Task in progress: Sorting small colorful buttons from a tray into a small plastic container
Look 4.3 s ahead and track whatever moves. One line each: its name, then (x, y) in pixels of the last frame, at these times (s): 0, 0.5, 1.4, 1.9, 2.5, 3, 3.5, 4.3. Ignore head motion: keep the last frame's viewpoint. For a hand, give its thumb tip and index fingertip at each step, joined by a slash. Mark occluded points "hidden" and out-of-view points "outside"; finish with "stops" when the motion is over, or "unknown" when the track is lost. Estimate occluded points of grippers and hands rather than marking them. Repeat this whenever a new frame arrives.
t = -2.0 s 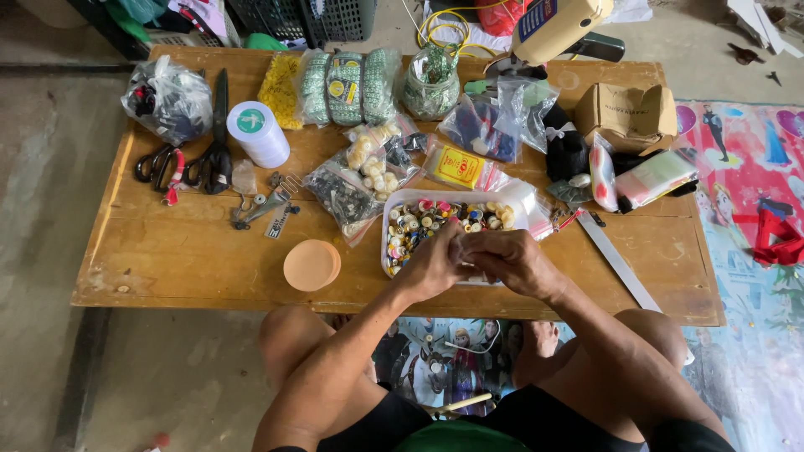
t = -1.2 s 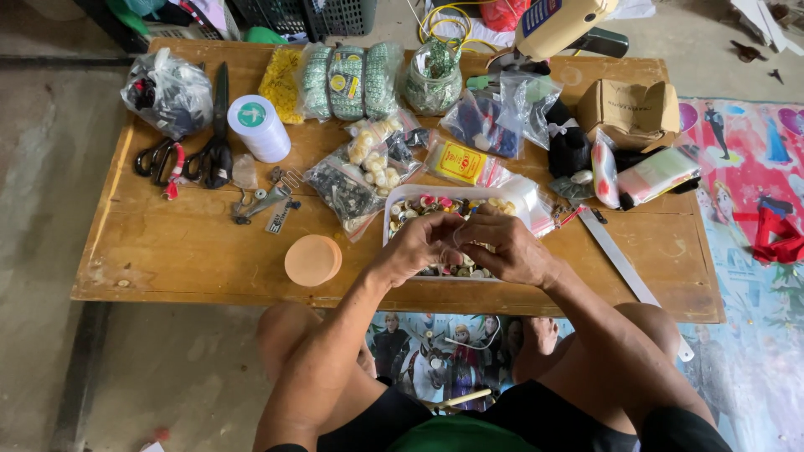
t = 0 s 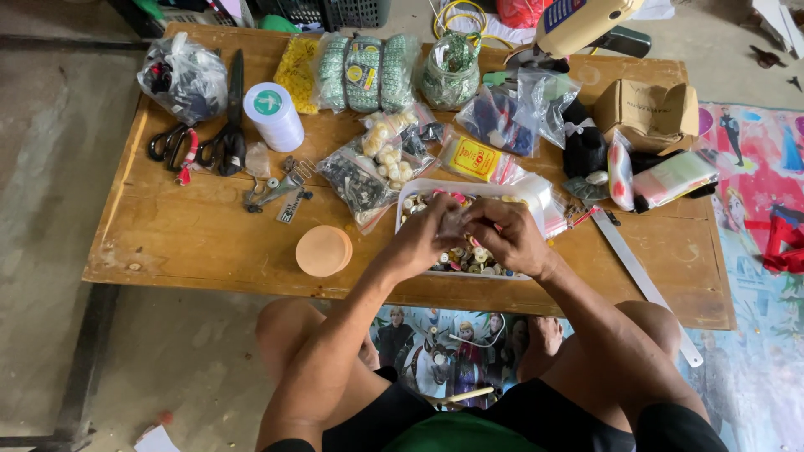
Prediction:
small clear plastic zip bag: (452, 225) (444, 223) (408, 208) (422, 221) (440, 226) (445, 231) (422, 206) (434, 216)
left hand: (466, 248)/(462, 215) (468, 243)/(468, 206) (425, 216)/(416, 195) (429, 231)/(427, 214) (448, 235)/(447, 214) (452, 241)/(456, 222) (439, 215)/(431, 202) (454, 227)/(444, 210)
right hand: (467, 226)/(461, 225) (451, 231)/(455, 228) (457, 220)/(459, 209) (466, 213)/(464, 207) (456, 226)/(450, 217) (449, 228)/(440, 225) (460, 205)/(457, 199) (447, 213)/(445, 206)

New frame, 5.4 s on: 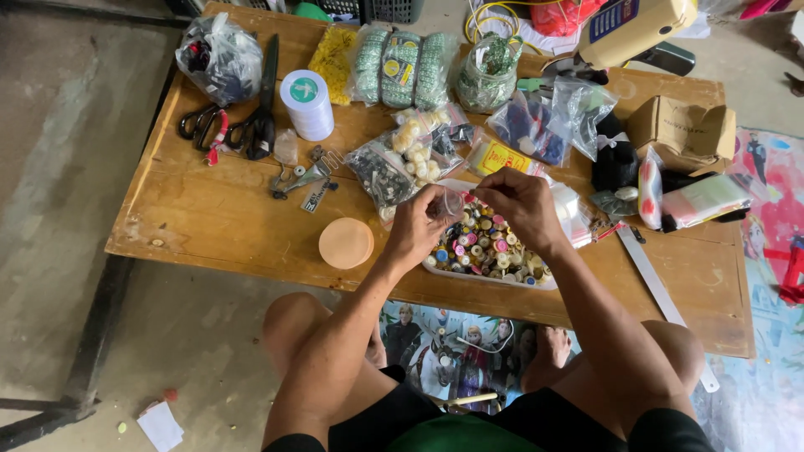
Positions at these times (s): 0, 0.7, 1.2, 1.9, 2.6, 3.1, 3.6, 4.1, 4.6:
small clear plastic zip bag: (447, 206) (441, 204) (444, 206) (444, 206) (471, 221) (477, 219) (453, 202) (445, 202) (445, 203)
left hand: (467, 215)/(458, 198) (457, 210)/(451, 192) (460, 211)/(452, 193) (459, 213)/(453, 195) (490, 242)/(489, 219) (490, 225)/(490, 212) (472, 217)/(463, 198) (465, 215)/(455, 191) (465, 217)/(453, 201)
right hand: (475, 196)/(478, 192) (438, 253)/(445, 246) (440, 257)/(447, 255) (439, 252)/(445, 249) (489, 218)/(488, 213) (484, 222)/(482, 218) (490, 230)/(492, 221) (480, 237)/(482, 233) (463, 227)/(470, 224)

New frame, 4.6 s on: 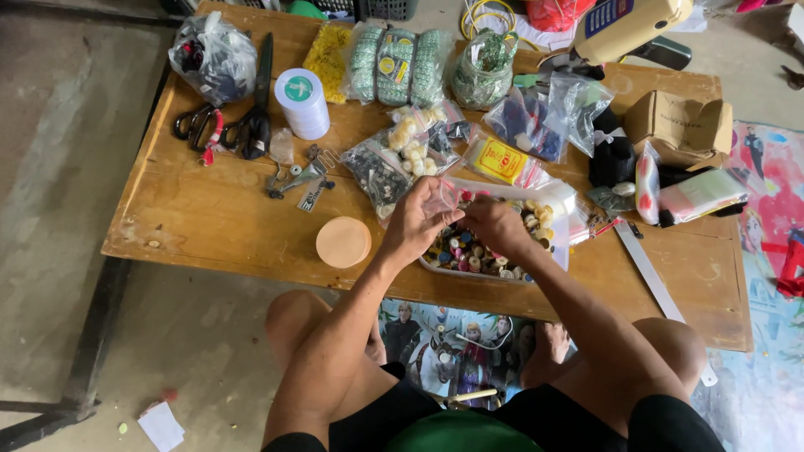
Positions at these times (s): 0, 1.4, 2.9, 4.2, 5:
small clear plastic zip bag: (441, 201) (442, 200) (460, 206) (481, 216) (481, 215)
left hand: (462, 215)/(449, 198) (462, 211)/(452, 196) (478, 226)/(469, 202) (502, 232)/(497, 212) (498, 232)/(493, 211)
right hand: (460, 225)/(467, 221) (478, 225)/(475, 220) (514, 199)/(510, 192) (530, 216)/(529, 209) (519, 214)/(517, 208)

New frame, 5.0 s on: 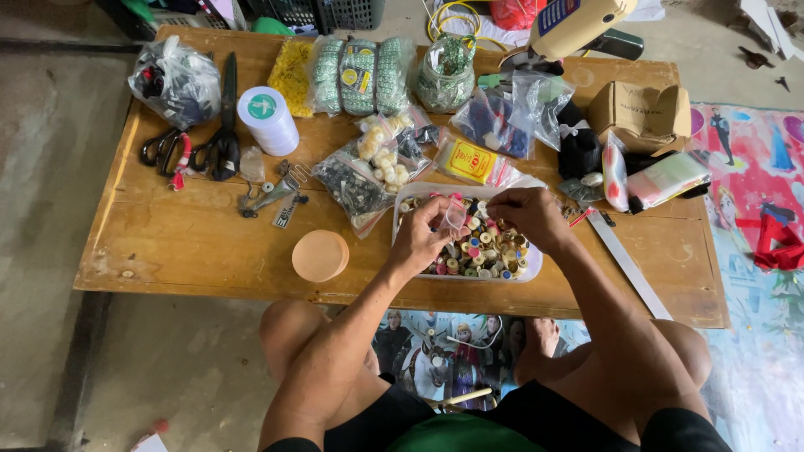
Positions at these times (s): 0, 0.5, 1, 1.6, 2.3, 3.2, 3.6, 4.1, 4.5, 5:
small clear plastic zip bag: (452, 217) (456, 223) (448, 216) (447, 217) (458, 221) (448, 216) (460, 226) (460, 223) (455, 221) (467, 230)
left hand: (470, 233)/(464, 213) (467, 231)/(464, 212) (466, 231)/(457, 216) (465, 232)/(456, 215) (472, 238)/(468, 221) (469, 233)/(458, 218) (476, 241)/(470, 224) (469, 237)/(468, 217) (472, 238)/(464, 221) (480, 248)/(477, 226)
right hand: (491, 214)/(489, 207) (488, 204)/(485, 195) (487, 224)/(486, 224) (486, 223)/(486, 224) (481, 212)/(473, 204) (492, 230)/(484, 224) (488, 223)/(482, 213) (501, 223)/(497, 216) (501, 240)/(507, 244) (488, 231)/(486, 220)

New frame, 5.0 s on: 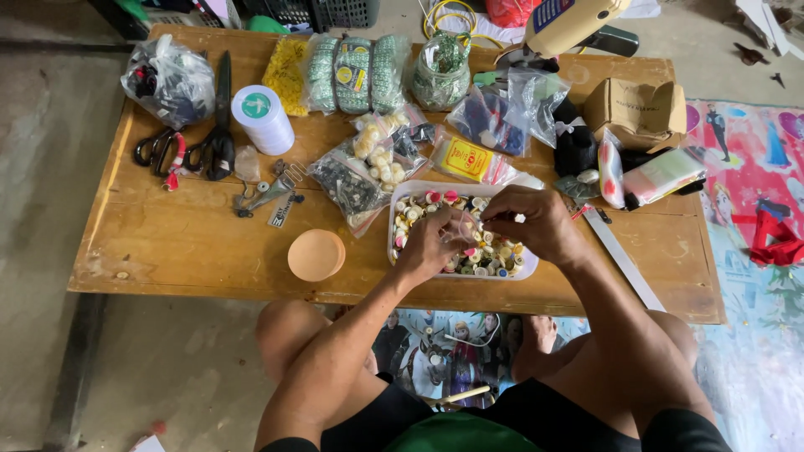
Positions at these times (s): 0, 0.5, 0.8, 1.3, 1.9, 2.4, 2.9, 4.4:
small clear plastic zip bag: (462, 229) (456, 222) (452, 221) (450, 220) (456, 227) (449, 218) (424, 204) (421, 203)
left hand: (476, 246)/(472, 224) (470, 238)/(466, 218) (470, 238)/(460, 225) (466, 237)/(459, 221) (469, 237)/(464, 220) (464, 232)/(460, 217) (442, 213)/(436, 199) (439, 210)/(434, 196)
right hand: (484, 229)/(481, 218) (495, 236)/(492, 230) (492, 252)/(491, 252) (477, 242)/(474, 245) (486, 228)/(484, 223) (483, 210)/(480, 204) (471, 243)/(461, 243) (459, 245)/(454, 243)

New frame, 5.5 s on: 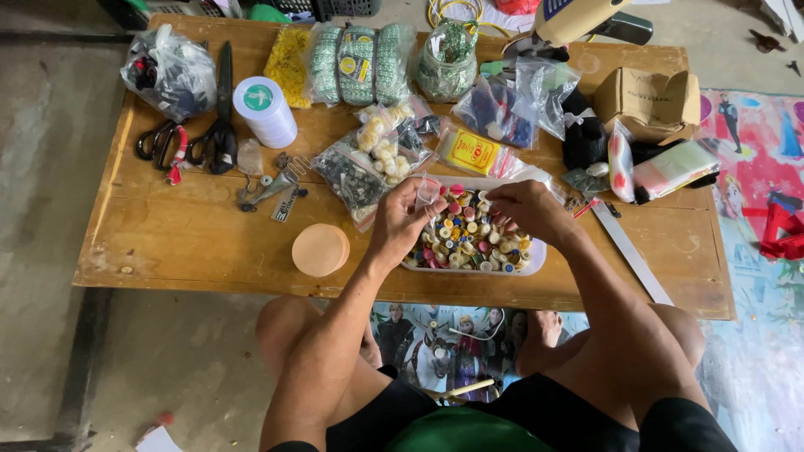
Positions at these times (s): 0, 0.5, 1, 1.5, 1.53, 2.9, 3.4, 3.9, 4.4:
right hand: (496, 206)/(486, 200) (500, 202)/(498, 204) (503, 208)/(504, 213) (504, 198)/(504, 196) (504, 198)/(503, 195) (551, 444)/(530, 437) outside/(544, 439) (506, 288)/(497, 279) (513, 208)/(514, 208)

